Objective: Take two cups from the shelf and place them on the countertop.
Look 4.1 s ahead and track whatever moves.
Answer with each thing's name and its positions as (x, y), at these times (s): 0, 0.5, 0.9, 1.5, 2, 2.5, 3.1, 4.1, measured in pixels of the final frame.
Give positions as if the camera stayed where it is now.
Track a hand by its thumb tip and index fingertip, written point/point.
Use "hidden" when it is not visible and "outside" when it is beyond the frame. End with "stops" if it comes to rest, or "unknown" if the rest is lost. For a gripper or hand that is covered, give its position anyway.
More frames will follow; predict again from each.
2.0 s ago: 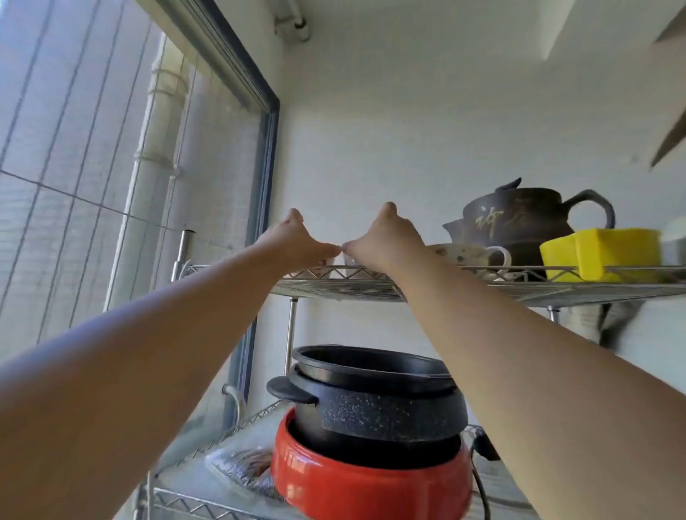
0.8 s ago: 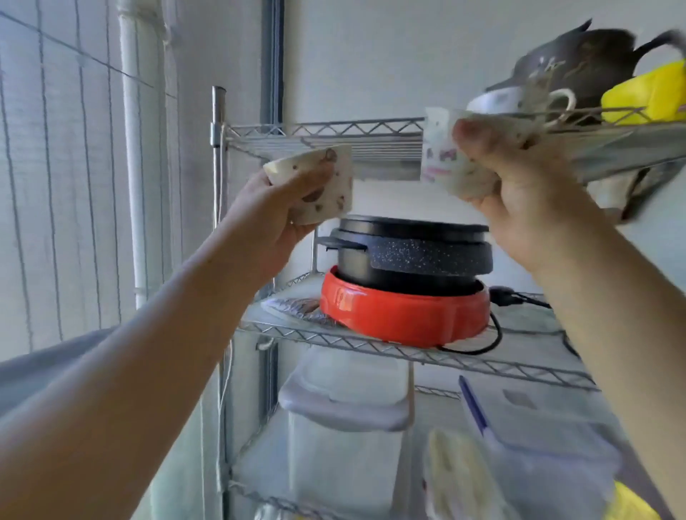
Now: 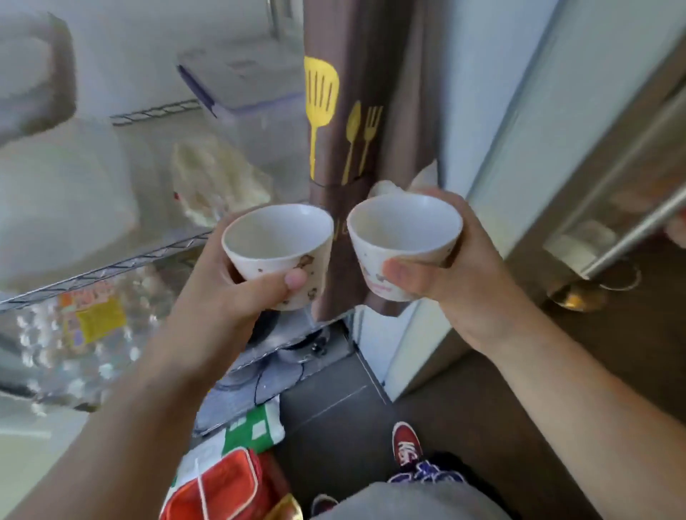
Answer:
small white patterned cup: (280, 253) (570, 311) outside outside outside outside outside outside
white cup with pink print: (403, 242) outside outside outside outside outside outside outside
left hand: (307, 274)/(287, 221) (587, 355)/(564, 286) outside outside outside outside outside outside
right hand: (387, 277)/(407, 202) outside outside outside outside outside outside unknown

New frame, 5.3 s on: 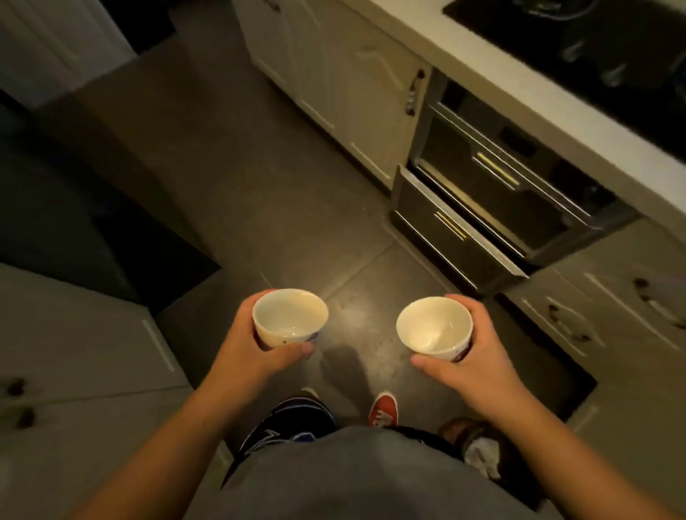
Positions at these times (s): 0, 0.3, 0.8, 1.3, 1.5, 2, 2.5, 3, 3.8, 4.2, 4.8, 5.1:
small white patterned cup: (290, 321) (197, 262) (198, 127) (182, 15) (149, 5) outside outside outside outside outside outside outside
white cup with pink print: (434, 329) (308, 201) (303, 101) (278, 6) outside outside outside outside outside outside outside outside
left hand: (313, 352)/(284, 293) (220, 269)/(182, 237) (208, 132)/(181, 97) outside outside outside outside outside outside outside outside outside
right hand: (413, 368)/(446, 296) (295, 232)/(308, 171) (291, 131)/(298, 71) (268, 23)/outside outside outside outside outside outside outside outside outside

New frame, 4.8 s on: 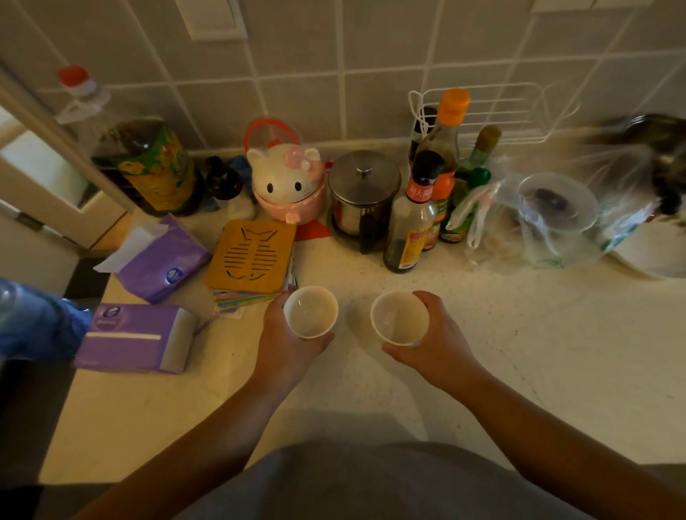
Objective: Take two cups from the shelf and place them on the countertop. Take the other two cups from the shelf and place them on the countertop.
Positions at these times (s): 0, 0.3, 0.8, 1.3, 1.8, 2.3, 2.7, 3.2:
white cup with pink print: (400, 318) (409, 314) (392, 312) (383, 308) (383, 306) (383, 306) (383, 306) hidden
left hand: (337, 333)/(295, 291) (338, 332)/(295, 285) (313, 367)/(267, 328) (309, 376)/(265, 332) (302, 384)/(268, 343) outside outside outside
right hand: (380, 349)/(410, 291) (388, 342)/(422, 289) (374, 343)/(404, 287) (365, 338)/(393, 282) (384, 350)/(426, 289) outside outside outside

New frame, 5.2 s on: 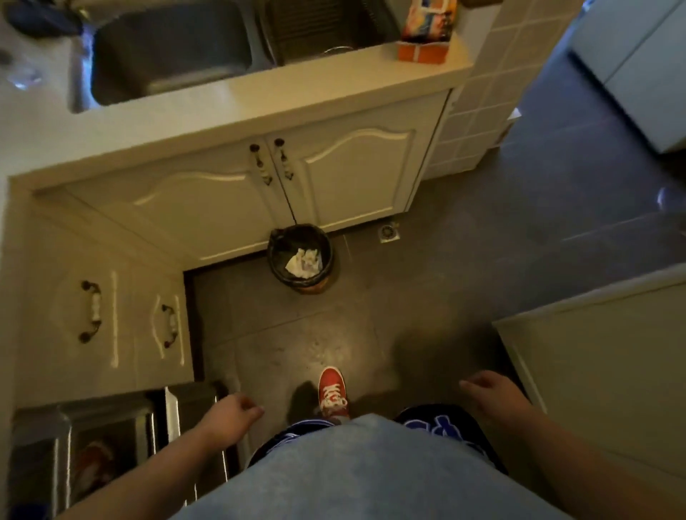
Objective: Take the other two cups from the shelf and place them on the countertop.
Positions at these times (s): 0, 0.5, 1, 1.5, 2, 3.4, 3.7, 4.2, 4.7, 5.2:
left hand: (263, 410)/(259, 415) (422, 239)/(416, 244) (414, 193)/(408, 194) (537, 117)/(524, 122) (629, 78)/(619, 83) outside outside outside outside outside
right hand: (458, 385)/(464, 390) (527, 367)/(533, 382) (555, 201)/(558, 207) (634, 186)/(632, 196) outside outside outside outside outside outside

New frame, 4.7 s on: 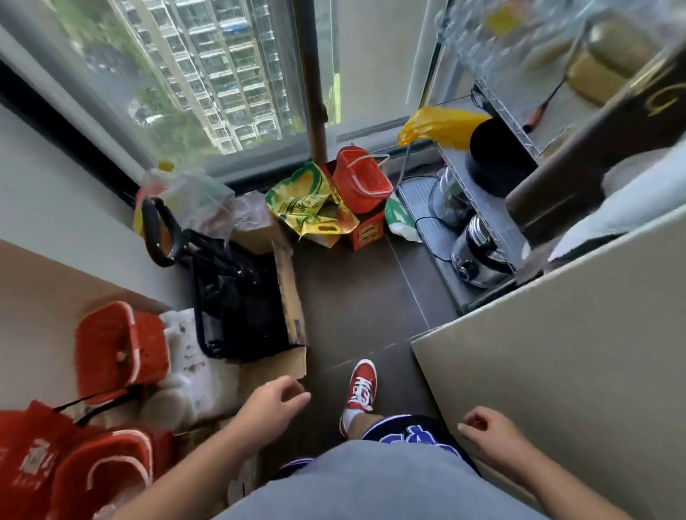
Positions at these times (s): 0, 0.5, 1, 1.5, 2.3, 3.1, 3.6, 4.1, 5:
left hand: (311, 395)/(307, 395) (387, 189)/(387, 188) outside outside unknown
right hand: (458, 432)/(466, 436) (429, 207)/(431, 206) outside outside unknown

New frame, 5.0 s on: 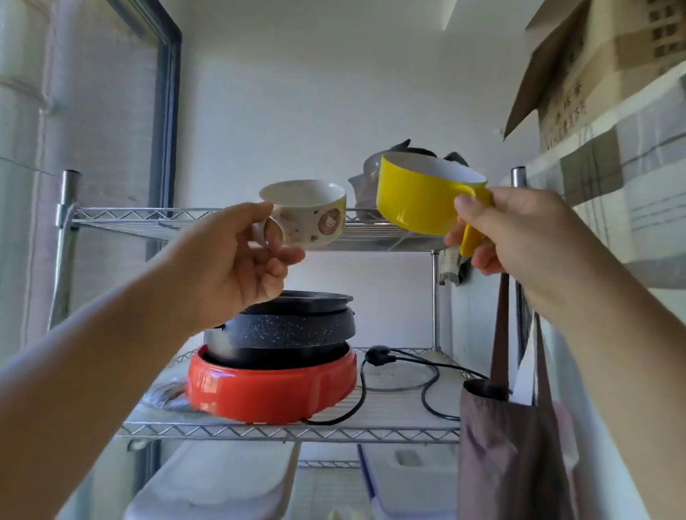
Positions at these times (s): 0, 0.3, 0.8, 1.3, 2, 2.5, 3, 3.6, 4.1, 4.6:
white patterned mug with handle: (303, 213) (283, 371) outside outside hidden hidden hidden hidden hidden hidden
yellow cartoon mug: (429, 194) (434, 357) outside hidden hidden hidden hidden hidden hidden hidden
left hand: (275, 213)/(269, 246) (245, 383)/(227, 441) outside unknown
right hand: (462, 193)/(450, 214) (472, 390)/(465, 418) outside unknown

